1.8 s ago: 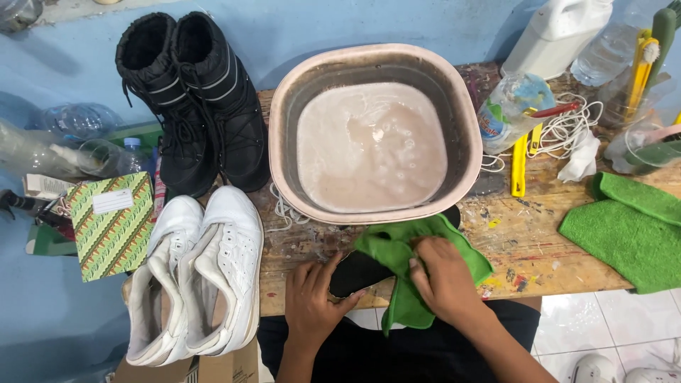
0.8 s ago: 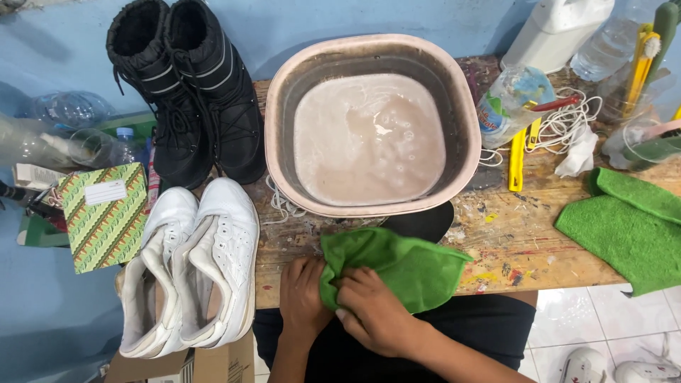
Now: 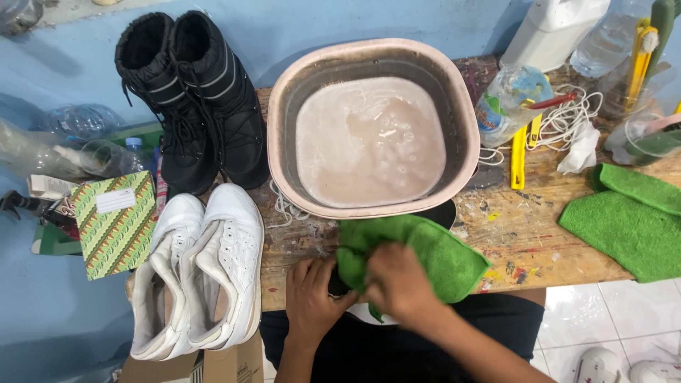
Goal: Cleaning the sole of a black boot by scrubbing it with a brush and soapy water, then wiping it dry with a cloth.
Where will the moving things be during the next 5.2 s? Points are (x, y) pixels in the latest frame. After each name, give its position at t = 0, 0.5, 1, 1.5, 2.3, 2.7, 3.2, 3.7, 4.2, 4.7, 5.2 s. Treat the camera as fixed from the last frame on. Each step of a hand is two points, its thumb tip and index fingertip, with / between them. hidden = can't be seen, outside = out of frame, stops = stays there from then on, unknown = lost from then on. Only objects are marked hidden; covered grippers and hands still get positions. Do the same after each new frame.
green microfiber cloth: (413, 257) (408, 257) (422, 260) (408, 259) (424, 258) (417, 250) (420, 251) (403, 252) (404, 256) (406, 258) (426, 256)
black insole with white perforated underside: (426, 219) (427, 218) (373, 264) (351, 277) (376, 261) (348, 277) (360, 268) (340, 280) (434, 211) (435, 211) (372, 261)
right hand: (371, 284)/(376, 280) (353, 302)/(357, 292) (407, 250)/(413, 250) (402, 259)/(405, 255) (424, 244)/(428, 247) (380, 290)/(378, 279) (401, 264)/(398, 264) (392, 284)/(391, 278) (365, 302)/(363, 294) (367, 308)/(360, 297) (408, 256)/(409, 250)

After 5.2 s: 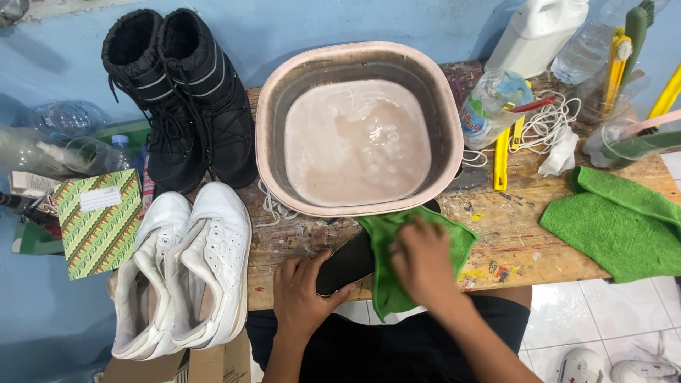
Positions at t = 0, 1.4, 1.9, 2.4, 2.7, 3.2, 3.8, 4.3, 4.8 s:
green microfiber cloth: (413, 253) (390, 251) (413, 250) (395, 251) (397, 249) (406, 250) (432, 246) (428, 245) (424, 283)
black insole with white perforated underside: (360, 257) (331, 273) (356, 261) (419, 209) (343, 263) (332, 270) (365, 253) (360, 256) (374, 245)
left hand: (354, 284)/(328, 254) (349, 281)/(327, 254) (354, 287)/(330, 255) (348, 269)/(332, 228) (348, 275)/(335, 228) (355, 288)/(326, 239) (359, 290)/(327, 247) (355, 286)/(329, 254) (346, 284)/(326, 260)
right hand: (395, 253)/(396, 247) (371, 278)/(370, 273) (388, 258)/(394, 259) (347, 301)/(345, 287) (388, 265)/(390, 262) (360, 289)/(361, 285) (399, 258)/(406, 253) (392, 262)/(394, 254) (468, 267)/(454, 258)

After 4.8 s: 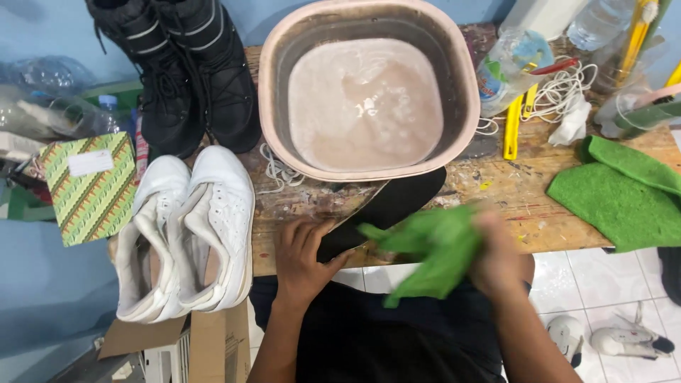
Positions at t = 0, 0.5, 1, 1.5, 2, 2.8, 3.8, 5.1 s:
green microfiber cloth: (431, 250) (537, 251) (536, 249) (532, 251) (520, 246) (486, 248) (460, 258) (457, 279)
black insole with white perforated underside: (383, 211) (391, 229) (391, 231) (396, 231) (396, 222) (375, 219) (388, 210) (395, 220)
left hand: (354, 249)/(334, 225) (345, 265)/(348, 247) (345, 270)/(324, 237) (337, 260)/(327, 244) (348, 261)/(329, 240) (348, 258)/(335, 241) (333, 234)/(345, 220) (327, 232)/(346, 221)
right hand: (477, 234)/(463, 225) (622, 279)/(616, 242) (618, 276)/(610, 247) (611, 276)/(608, 253) (561, 263)/(569, 243) (542, 240)/(521, 221) (521, 247)/(507, 228) (511, 240)/(486, 237)

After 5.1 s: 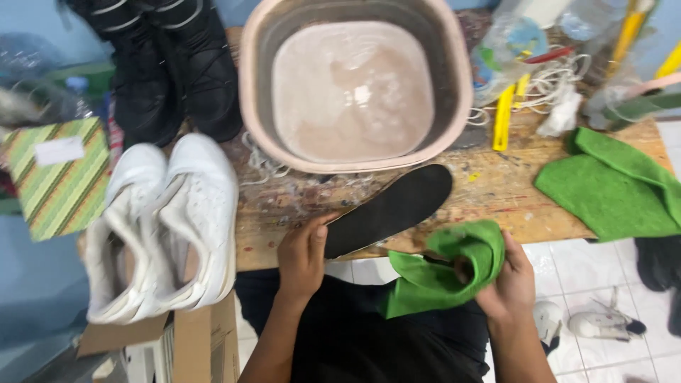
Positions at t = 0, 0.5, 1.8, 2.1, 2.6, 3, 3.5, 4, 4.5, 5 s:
green microfiber cloth: (449, 268) (478, 284) (487, 293) (477, 294) (439, 317) (397, 311) (368, 310) (388, 300) (387, 269) (392, 248)
black insole with white perforated underside: (388, 211) (441, 206) (465, 120) stops
left hand: (319, 223)/(338, 212) (389, 248)/(393, 220) (489, 163)/(446, 134) (475, 244)/(465, 209) (420, 312)/(421, 300) (387, 299)/(393, 293) (384, 324)/(378, 313) (395, 256)/(393, 247) (291, 241)/(293, 238) (311, 204)/(291, 193)
right hand: (503, 229)/(479, 226) (525, 269)/(506, 260) (516, 267)/(503, 262) (489, 274)/(489, 275) (488, 304)/(479, 309) (407, 327)/(418, 294) (401, 295)/(400, 295) (386, 318)/(388, 317) (481, 284)/(478, 288) (470, 192)/(488, 172)

